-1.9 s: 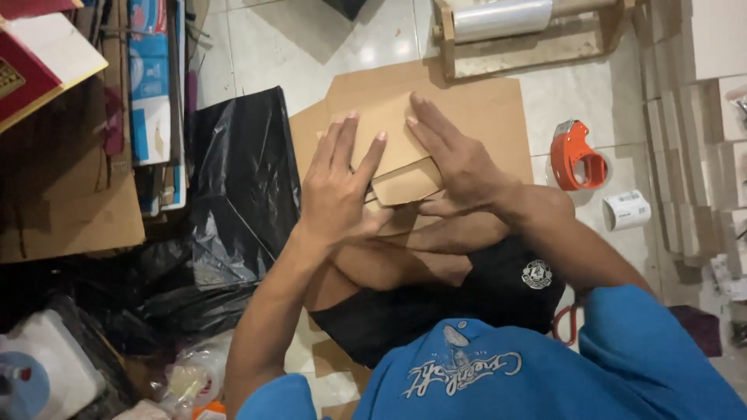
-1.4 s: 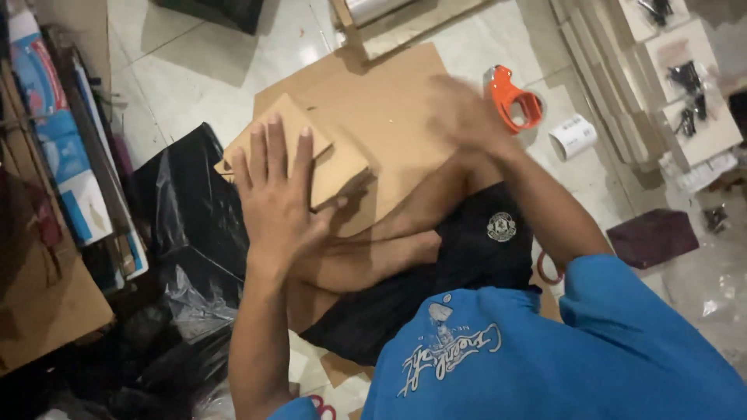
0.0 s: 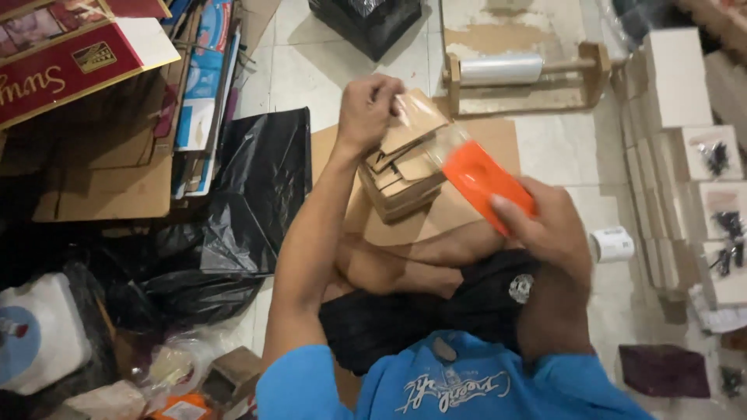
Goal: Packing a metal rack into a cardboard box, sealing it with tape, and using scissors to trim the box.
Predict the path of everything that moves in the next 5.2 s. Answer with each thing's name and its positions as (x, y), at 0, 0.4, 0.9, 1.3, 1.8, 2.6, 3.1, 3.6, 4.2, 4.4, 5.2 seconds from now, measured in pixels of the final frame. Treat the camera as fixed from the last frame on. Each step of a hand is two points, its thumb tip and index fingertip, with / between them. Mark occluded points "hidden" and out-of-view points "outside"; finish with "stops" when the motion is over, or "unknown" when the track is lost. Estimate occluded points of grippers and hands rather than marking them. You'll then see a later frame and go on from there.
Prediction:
small brown cardboard box: (405, 157) (406, 164) (407, 161) (410, 164) (401, 154) (416, 156) (401, 151) (411, 152) (444, 169) (446, 153) (435, 153)
orange tape dispenser: (481, 181) (471, 164) (483, 195) (471, 208) (460, 217) (442, 216) (439, 222) (423, 229) (511, 217) (448, 221) (538, 168)
left hand: (396, 82)/(405, 94) (375, 98)/(328, 38) (445, 117)/(411, 102) (467, 159)/(450, 141) (459, 173)/(443, 130) (407, 157)/(409, 161) (390, 98)/(363, 98) (465, 135)/(404, 91) (500, 183)/(483, 148) (504, 152)/(475, 84) (444, 188)/(457, 130)
right hand: (495, 199)/(502, 204) (484, 170)/(482, 177) (507, 205)/(505, 224) (484, 223)/(467, 238) (458, 218)/(475, 243) (443, 228)/(447, 221) (447, 232)/(449, 236) (417, 249)/(432, 244) (503, 244)/(534, 234) (431, 247)/(458, 231) (525, 193)/(560, 183)

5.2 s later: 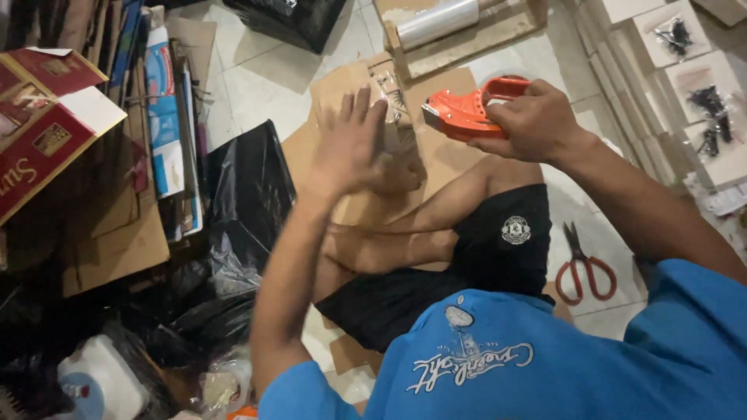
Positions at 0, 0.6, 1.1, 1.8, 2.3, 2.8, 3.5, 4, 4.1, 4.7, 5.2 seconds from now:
small brown cardboard box: (371, 128) (378, 124) (349, 134) (405, 155) (405, 143) (335, 194) (398, 207) (365, 150) (365, 169) (389, 177) (399, 162)
orange tape dispenser: (473, 111) (450, 136) (416, 180) (502, 62) (540, 138) stops
red-handled scissors: (581, 266) (581, 266) (581, 266) (581, 266) (581, 266) (581, 266) (581, 266) (581, 266) (581, 266) (575, 258) (547, 176)
left hand: (390, 159)/(385, 99) (368, 162)/(379, 114) (379, 105)/(327, 79) (415, 153)/(407, 117) (401, 114)/(368, 90) (319, 184)/(296, 155) (409, 296)/(391, 247) (330, 173)/(277, 129) (344, 157)/(317, 129) (356, 147)/(328, 106) (360, 119)/(366, 126)
right hand: (471, 139)/(500, 119) (443, 166)/(458, 138) (424, 210)/(440, 181) (480, 87)/(499, 77) (457, 153)/(459, 121) (360, 219)/(344, 149) (430, 176)/(430, 180) (423, 148)/(415, 149) (422, 176)/(415, 172) (568, 276)/(585, 271) (547, 198)/(565, 185)

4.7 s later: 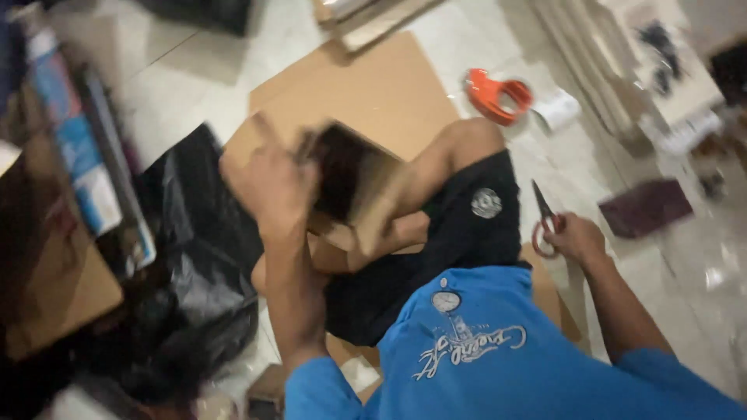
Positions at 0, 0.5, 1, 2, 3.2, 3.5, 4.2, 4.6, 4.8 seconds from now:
small brown cardboard box: (344, 181) (353, 159) (370, 193) (377, 201) (363, 164) (391, 156) (388, 164) stops
red-handled scissors: (546, 222) (508, 157) (401, 136) (413, 142) (415, 79) (406, 82) (436, 105) (440, 105) (429, 104)
left hand: (301, 154)/(258, 114) (301, 119)/(309, 125) (352, 137)/(355, 160) (364, 148)/(359, 158) (307, 143)/(306, 141) (359, 131)/(358, 131) (376, 128)/(376, 124) (385, 120)/(376, 125) (387, 116)/(356, 119)
right hand: (541, 238)/(556, 230) (512, 172)/(528, 156) (428, 141)/(431, 80) (416, 134)/(443, 105) (425, 97)/(434, 21) (424, 94)/(434, 14) (446, 96)/(458, 76) (445, 94)/(462, 78) (435, 87)/(455, 77)

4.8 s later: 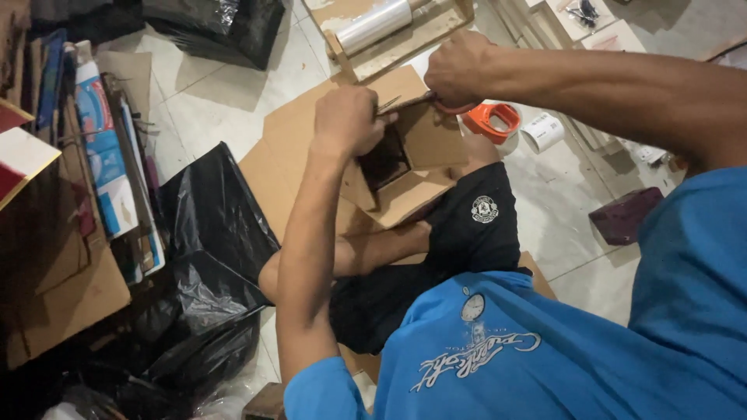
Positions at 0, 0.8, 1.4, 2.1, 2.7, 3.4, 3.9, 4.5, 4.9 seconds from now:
small brown cardboard box: (397, 157) (358, 160) (392, 153) (392, 160) (397, 175) (331, 171) (288, 147) (296, 112) (342, 75)
red-handled scissors: (432, 99) (417, 54) (420, 84) (401, 86) (425, 111) (566, 155) (546, 259) stops
left hand: (395, 115)/(367, 119) (315, 152)/(310, 145) (356, 127)/(361, 127) (370, 118)/(358, 125) (377, 127)/(373, 134) (292, 124)/(299, 128) (313, 109)/(314, 93) (322, 158)/(255, 161) (334, 108)/(293, 92)
right hand: (436, 92)/(453, 86) (419, 86)/(439, 43) (419, 94)/(433, 67) (439, 82)/(442, 78) (419, 102)/(432, 94) (555, 156)/(570, 147) (552, 241)/(567, 236) (335, 91)/(330, 61) (375, 71)/(371, 47)

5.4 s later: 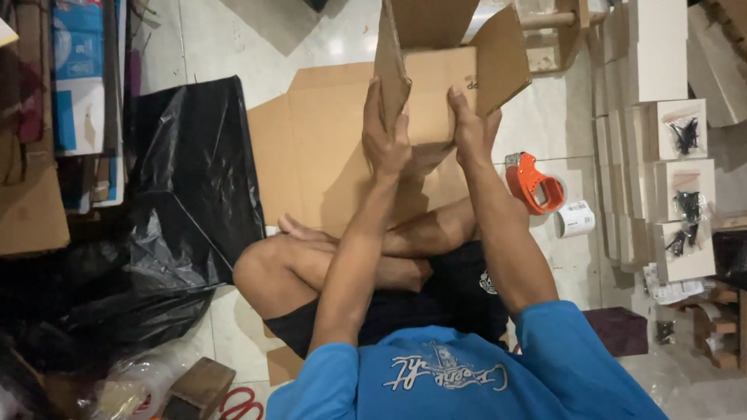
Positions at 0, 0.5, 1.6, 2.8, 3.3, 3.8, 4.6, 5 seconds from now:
small brown cardboard box: (438, 87) (421, 101) (419, 112) (422, 147) (405, 149) (398, 152) (380, 146) (388, 150)
orange tape dispenser: (535, 184) (535, 184) (535, 184) (533, 180) (532, 153) (426, 191) (460, 193) (455, 200)
left hand: (406, 112)/(377, 81) (387, 136)/(373, 92) (433, 173)/(439, 125) (440, 163)/(421, 115) (420, 155)/(414, 132) (405, 157)/(408, 160) (379, 122)/(306, 84) (383, 118)/(365, 91)
right hand: (450, 86)/(467, 83) (432, 136)/(435, 92) (483, 18)/(479, 9) (518, 198)/(540, 184) (528, 162)/(538, 170) (427, 217)/(442, 191) (465, 200)/(475, 207) (458, 208)/(465, 212)

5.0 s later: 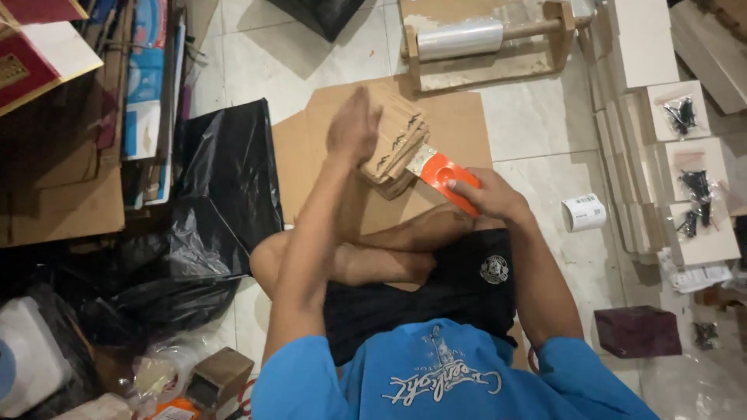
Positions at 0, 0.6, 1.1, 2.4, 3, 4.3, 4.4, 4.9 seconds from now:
small brown cardboard box: (385, 140) (359, 140) (371, 135) (390, 141) (400, 138) (382, 131) (382, 131) (376, 122)
orange tape dispenser: (447, 180) (421, 181) (435, 166) (459, 167) (459, 181) (484, 142) (513, 143) (533, 164)
left hand: (378, 110)/(364, 90) (380, 175)/(397, 130) (415, 164)/(422, 148) (329, 127)/(320, 123) (376, 131)/(380, 117) (409, 163)/(368, 126) (409, 165)/(367, 125) (388, 173)/(369, 128)
right hand: (449, 185)/(458, 192) (422, 188)/(434, 201) (423, 183)/(452, 186) (467, 171)/(487, 181) (462, 190)/(480, 194) (478, 163)/(497, 164) (503, 156)/(519, 166) (414, 133)/(413, 105)

